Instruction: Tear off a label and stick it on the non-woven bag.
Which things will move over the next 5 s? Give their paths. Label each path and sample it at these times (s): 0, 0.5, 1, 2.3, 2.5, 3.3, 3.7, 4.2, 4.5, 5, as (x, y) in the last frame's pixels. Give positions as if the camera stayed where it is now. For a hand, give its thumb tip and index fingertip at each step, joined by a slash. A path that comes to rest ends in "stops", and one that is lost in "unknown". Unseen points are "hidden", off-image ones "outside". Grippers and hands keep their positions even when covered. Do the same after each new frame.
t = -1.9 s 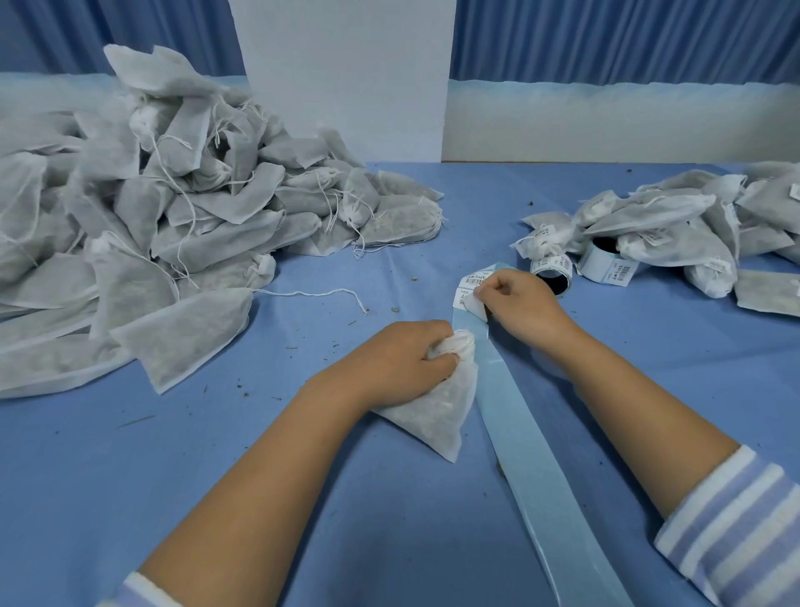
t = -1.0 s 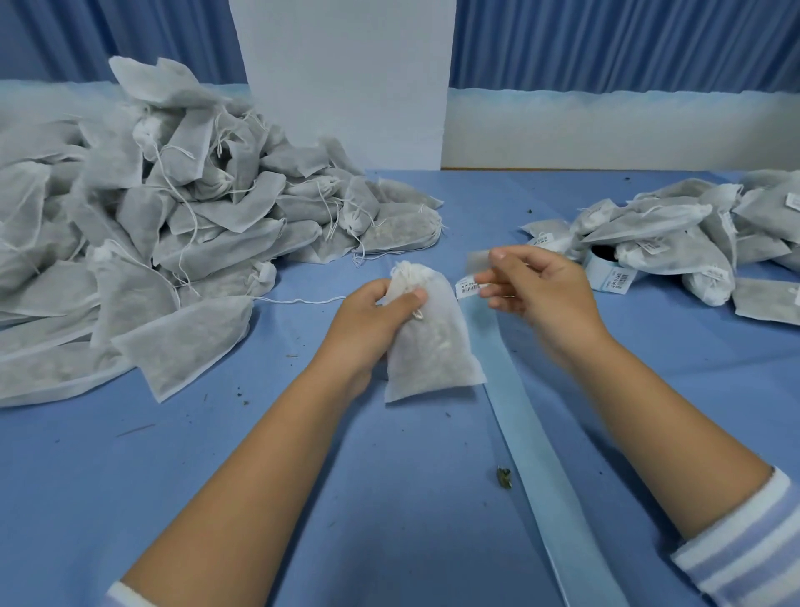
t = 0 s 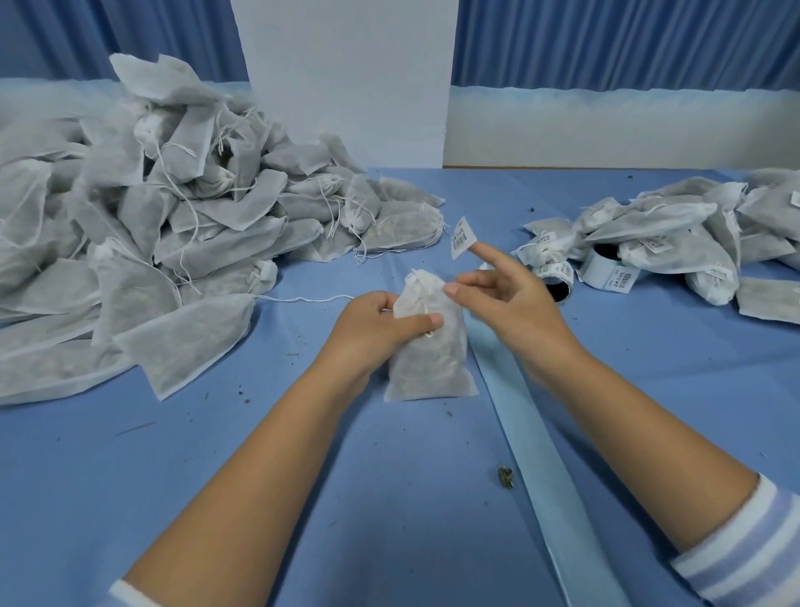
white non-woven drawstring bag: (429, 343) (431, 331) (441, 330) (450, 341) (445, 333) (410, 287) hidden hidden hidden hidden
white non-woven drawstring bag: (189, 340) (189, 340) (189, 340) (189, 340) (189, 340) (189, 340) (189, 340) (180, 342) (315, 326) (396, 324)
white barcode label: (462, 238) (481, 246) (430, 286) (451, 305) (440, 292) (387, 259) hidden hidden hidden hidden
left hand: (439, 317)/(417, 316) (439, 314)/(416, 332) (446, 311)/(433, 319) (443, 294)/(445, 316) (433, 286)/(440, 306) (379, 276)/(390, 289) (359, 306)/(362, 287) (259, 322)/(250, 296) (378, 319)/(385, 310) (425, 329)/(425, 316)
right hand: (449, 282)/(467, 242) (482, 252)/(482, 249) (436, 285)/(430, 288) (449, 284)/(445, 299) (444, 281)/(432, 296) (457, 308)/(443, 303) (468, 293)/(454, 258) (421, 342)/(396, 334) (426, 331)/(409, 294) (420, 330)/(415, 324)

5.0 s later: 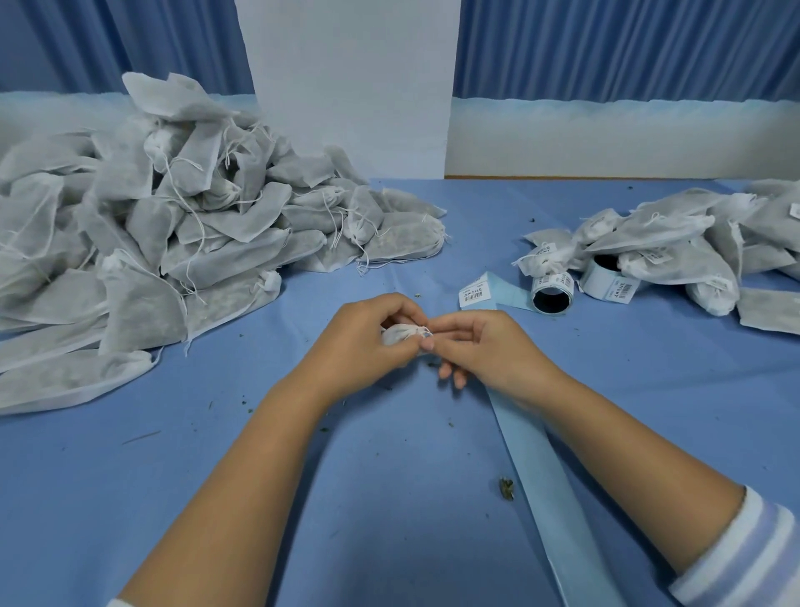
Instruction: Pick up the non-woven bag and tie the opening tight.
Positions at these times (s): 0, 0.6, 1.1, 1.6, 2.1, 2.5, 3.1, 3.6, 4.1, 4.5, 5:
white non-woven drawstring bag: (398, 335) (399, 339) (401, 342) (402, 365) stops
left hand: (427, 340)/(427, 327) (414, 326)/(416, 325) (422, 289)/(435, 287) (436, 334)/(437, 345) (422, 312)/(430, 320) (433, 314)/(436, 323) (428, 318)/(427, 331) (424, 313)/(430, 324) (440, 312)/(444, 319) (424, 308)/(435, 320) (426, 309)/(437, 323)
right hand: (422, 341)/(416, 334) (427, 338)/(434, 347) (441, 320)/(428, 317) (445, 315)/(436, 311) (434, 320)/(450, 301) (439, 326)/(451, 313) (437, 329)/(429, 326) (432, 321)/(427, 325) (441, 314)/(446, 309) (438, 317)/(446, 306) (432, 321)/(435, 316)

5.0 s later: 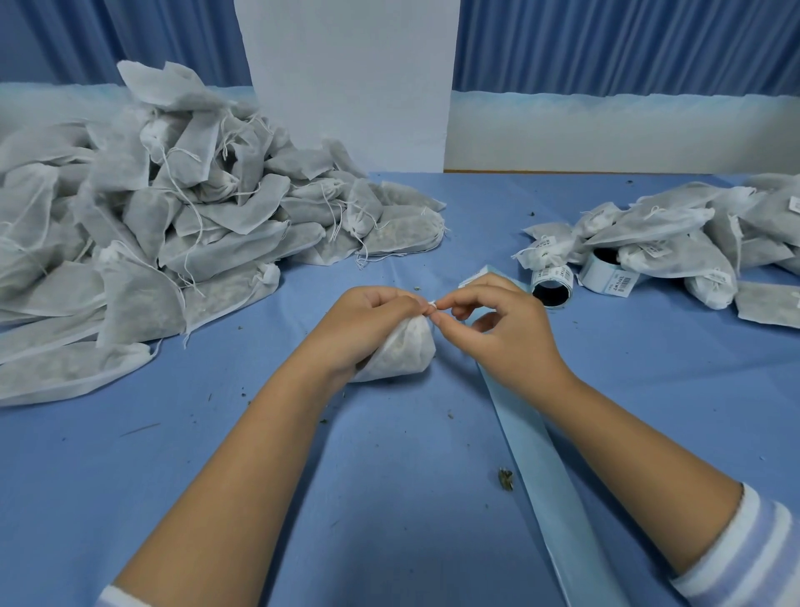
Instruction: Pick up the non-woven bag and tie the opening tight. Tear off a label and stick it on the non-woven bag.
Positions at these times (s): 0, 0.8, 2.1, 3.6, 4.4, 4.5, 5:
white non-woven drawstring bag: (402, 350) (399, 374) (411, 315) (429, 354) (437, 366) stops
white barcode label: hidden hidden hidden (475, 337) (482, 315) (482, 314) (489, 309)
long blue label backing strip: (531, 448) (531, 448) (531, 448) (497, 465) stops
left hand: (426, 301)/(437, 315) (432, 330)/(458, 330) (412, 288)/(407, 313) (433, 308)/(430, 324) (441, 319)/(440, 337) (440, 319)/(438, 338) (440, 323)/(430, 342)
right hand: (432, 313)/(435, 308) (462, 290)/(459, 296) (478, 271)/(475, 274) (469, 352)/(470, 334) (477, 332)/(483, 339) (484, 323)/(488, 332) (507, 295)/(509, 307)

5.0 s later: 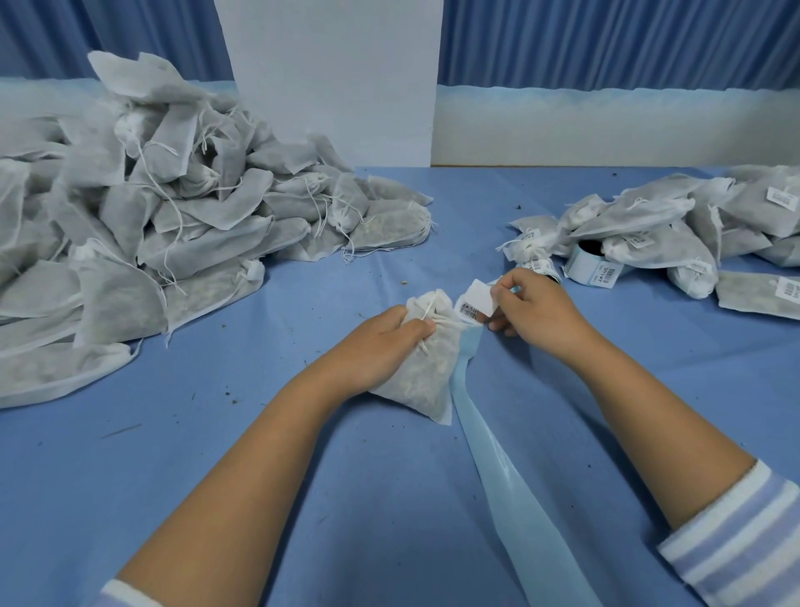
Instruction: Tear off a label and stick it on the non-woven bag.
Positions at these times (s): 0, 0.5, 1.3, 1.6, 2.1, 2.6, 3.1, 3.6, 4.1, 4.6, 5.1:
white non-woven drawstring bag: (424, 362) (403, 315) (415, 331) (417, 330) (412, 308) (418, 307) (425, 311) (429, 312) (422, 303) (535, 178) (733, 217)
white barcode label: (476, 302) (460, 277) (422, 269) (421, 279) (421, 284) (428, 293) (423, 289) (426, 294) (415, 287) hidden hidden
long blue label backing strip: (489, 457) (531, 438) stops
left hand: (426, 317)/(417, 336) (392, 282)/(395, 286) (429, 315)/(423, 301) (427, 333)/(427, 309) (426, 318)/(413, 290) (436, 315)/(419, 286) (404, 281)/(425, 286) (409, 279)/(426, 297) (411, 295)/(419, 296) (385, 275)/(391, 294) (372, 288)/(377, 289)
right hand: (494, 288)/(495, 299) (479, 274)/(473, 278) (439, 273)/(439, 272) (435, 280)/(431, 278) (431, 280)/(425, 287) (426, 290)/(433, 299) (431, 280)/(443, 278) (432, 285)/(424, 296) (433, 285)/(433, 286) (487, 247)/(507, 200) (405, 296)/(390, 281)

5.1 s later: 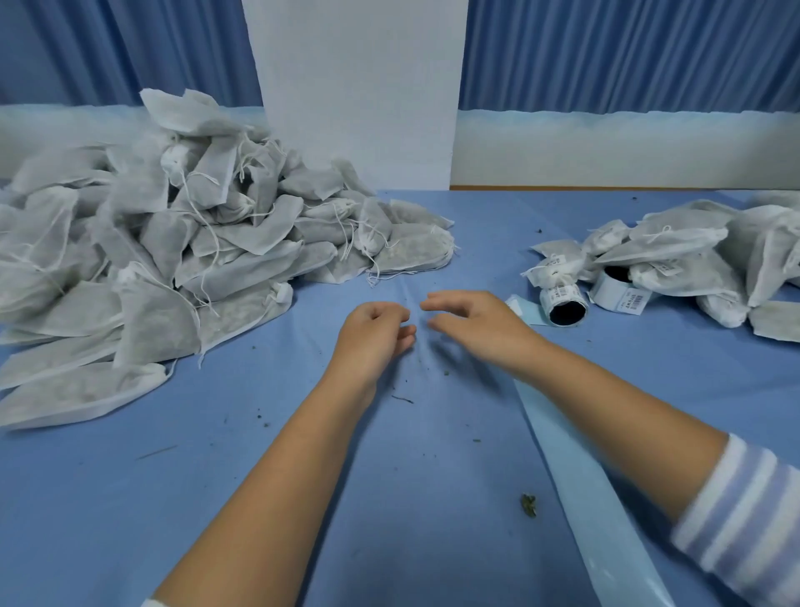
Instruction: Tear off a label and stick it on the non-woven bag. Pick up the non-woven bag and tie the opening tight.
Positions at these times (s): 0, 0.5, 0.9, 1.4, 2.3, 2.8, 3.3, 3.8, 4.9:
white non-woven drawstring bag: (372, 227) (365, 229) (354, 258) (370, 321) (442, 389) (441, 372) stops
left hand: (400, 312)/(405, 314) (357, 304)/(357, 304) (363, 294)/(362, 257) (432, 330)/(436, 339) (464, 344)/(473, 366) (450, 321)/(458, 345) (448, 321)/(457, 333) (449, 317)/(453, 331) (445, 312)/(458, 328)
right hand: (433, 321)/(417, 306) (376, 290)/(378, 280) (393, 276)/(381, 289) (470, 318)/(463, 309) (477, 317)/(472, 312) (456, 337)/(451, 333) (456, 335)/(457, 340) (469, 322)/(471, 328) (471, 326)/(472, 319)

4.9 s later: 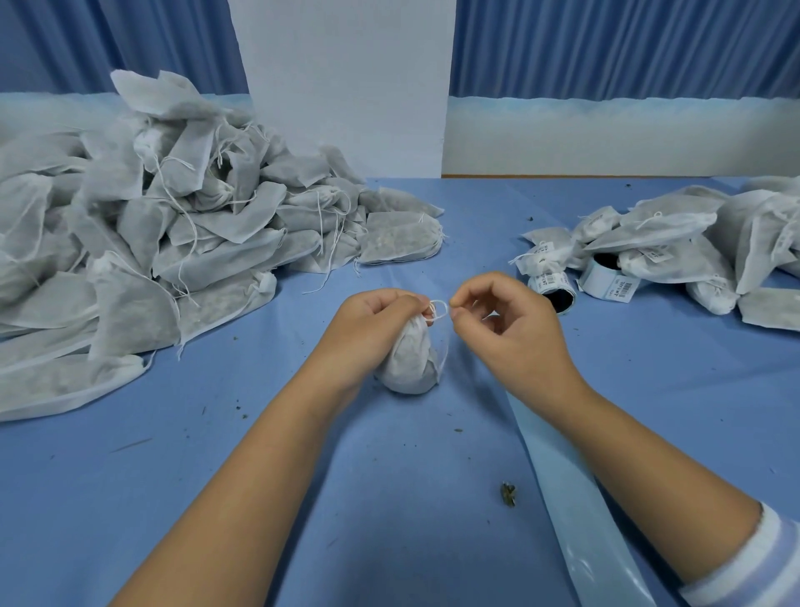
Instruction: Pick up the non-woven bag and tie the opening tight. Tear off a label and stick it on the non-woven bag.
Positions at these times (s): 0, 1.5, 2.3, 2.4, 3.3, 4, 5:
white non-woven drawstring bag: (410, 358) (409, 371) (432, 380) (430, 369) (411, 350) (433, 359) (438, 374)
left hand: (425, 300)/(438, 316) (431, 313)/(447, 324) (458, 314)/(469, 328) (453, 302)/(464, 316) (397, 280)/(392, 320) (443, 317)/(434, 333) (455, 331)/(448, 338)
right hand: (452, 314)/(452, 307) (456, 291)/(451, 298) (488, 285)/(489, 294) (491, 281)/(492, 288) (425, 327)/(420, 330) (509, 320)/(492, 320) (485, 336)/(486, 330)

